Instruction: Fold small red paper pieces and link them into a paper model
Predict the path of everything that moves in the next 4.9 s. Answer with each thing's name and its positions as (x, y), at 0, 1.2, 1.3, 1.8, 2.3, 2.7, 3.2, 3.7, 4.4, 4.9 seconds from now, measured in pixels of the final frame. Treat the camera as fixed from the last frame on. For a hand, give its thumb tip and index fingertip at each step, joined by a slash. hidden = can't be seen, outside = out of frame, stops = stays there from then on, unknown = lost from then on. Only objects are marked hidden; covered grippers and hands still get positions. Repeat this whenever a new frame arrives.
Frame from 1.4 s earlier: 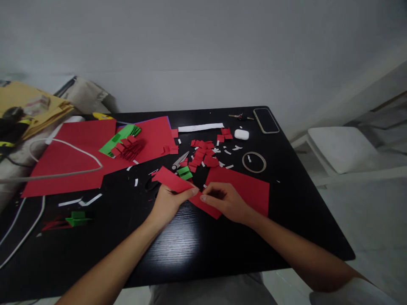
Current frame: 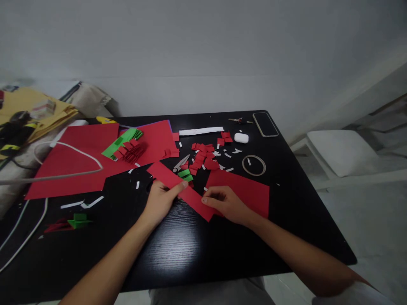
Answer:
long red paper strip: (181, 190) (197, 223) (200, 224) (199, 222) (201, 227) (201, 223) (202, 222) (202, 222) (200, 222) (194, 220)
left hand: (188, 183)/(185, 188) (201, 190)/(198, 206) (202, 190)/(199, 205) (202, 190)/(201, 205) (199, 188)/(206, 204) (199, 188)/(208, 205) (200, 190)/(209, 205) (200, 190)/(210, 207) (203, 192)/(199, 205) (205, 193)/(203, 200)
right hand: (201, 200)/(204, 207) (204, 192)/(208, 194) (205, 191)/(208, 194) (205, 191)/(207, 191) (204, 190)/(205, 190) (206, 191)/(205, 191) (206, 191)/(206, 192) (206, 191)/(206, 194) (205, 190)/(208, 191) (204, 191)/(209, 191)

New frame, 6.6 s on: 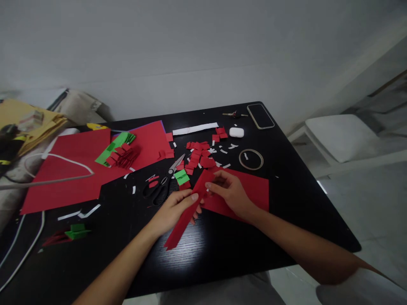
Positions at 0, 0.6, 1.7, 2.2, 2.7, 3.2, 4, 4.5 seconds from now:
long red paper strip: (189, 210) (191, 206) (186, 210) (185, 214) (180, 227) (177, 231) stops
left hand: (200, 194)/(202, 204) (203, 196)/(204, 205) (203, 200)/(200, 205) (205, 204)/(202, 206) (204, 198)/(198, 204) (201, 197)/(198, 204) stops
right hand: (204, 187)/(209, 183) (200, 194)/(201, 195) (208, 180)/(207, 182) (205, 183)/(208, 185) (201, 192)/(204, 196) (201, 198)/(203, 200) (200, 200)/(199, 196) (200, 202)/(198, 196)

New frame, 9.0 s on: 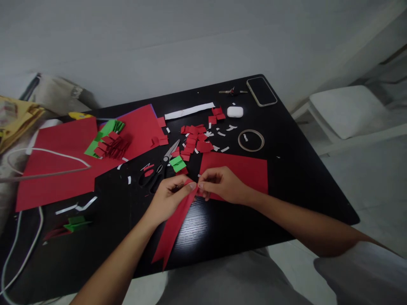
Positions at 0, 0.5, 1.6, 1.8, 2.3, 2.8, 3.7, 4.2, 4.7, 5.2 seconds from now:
long red paper strip: (174, 221) (177, 215) (175, 213) (177, 210) (184, 196) (183, 198) stops
right hand: (198, 187)/(199, 188) (200, 181)/(202, 184) (196, 181)/(200, 186) (197, 178)/(201, 184) (202, 166)/(205, 173) (196, 180)/(201, 188) (197, 182)/(200, 190) (196, 184)/(198, 187) (196, 183)/(199, 183) (198, 175)/(203, 180)

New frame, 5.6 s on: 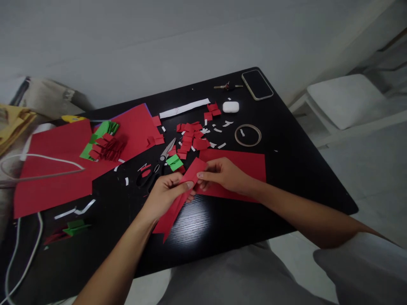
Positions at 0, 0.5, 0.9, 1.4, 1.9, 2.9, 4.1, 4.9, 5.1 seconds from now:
long red paper strip: (181, 198) (180, 201) (180, 206) (181, 209) (185, 219) (186, 198) (189, 190) (191, 181) (192, 178)
right hand: (195, 176)/(197, 181) (195, 178)/(196, 182) (193, 180)/(195, 184) (193, 182)/(198, 186) (192, 193)/(198, 197) (197, 170)/(203, 175) (195, 177)/(199, 182) (196, 170)/(202, 174) (198, 166)/(203, 171)

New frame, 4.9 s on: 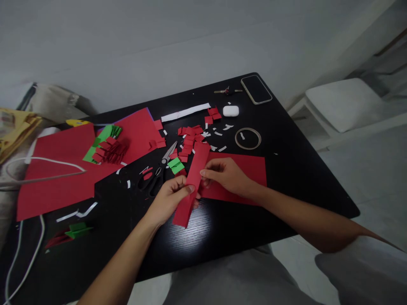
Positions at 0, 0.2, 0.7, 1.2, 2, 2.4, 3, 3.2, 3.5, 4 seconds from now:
long red paper strip: (192, 184) (193, 181) (194, 178) (198, 171) (205, 157) (201, 164) (199, 170) stops
left hand: (197, 186)/(192, 190) (197, 187)/(192, 191) (196, 184)/(194, 189) (193, 183)/(194, 186) (185, 178)/(188, 178) (175, 182)/(174, 166) (196, 185)/(196, 190) stops
right hand: (197, 173)/(203, 177) (199, 169)/(204, 174) (194, 182)/(198, 186) (197, 174)/(200, 178) (203, 162)/(205, 170) (201, 167)/(203, 173) (198, 178)/(200, 181) stops

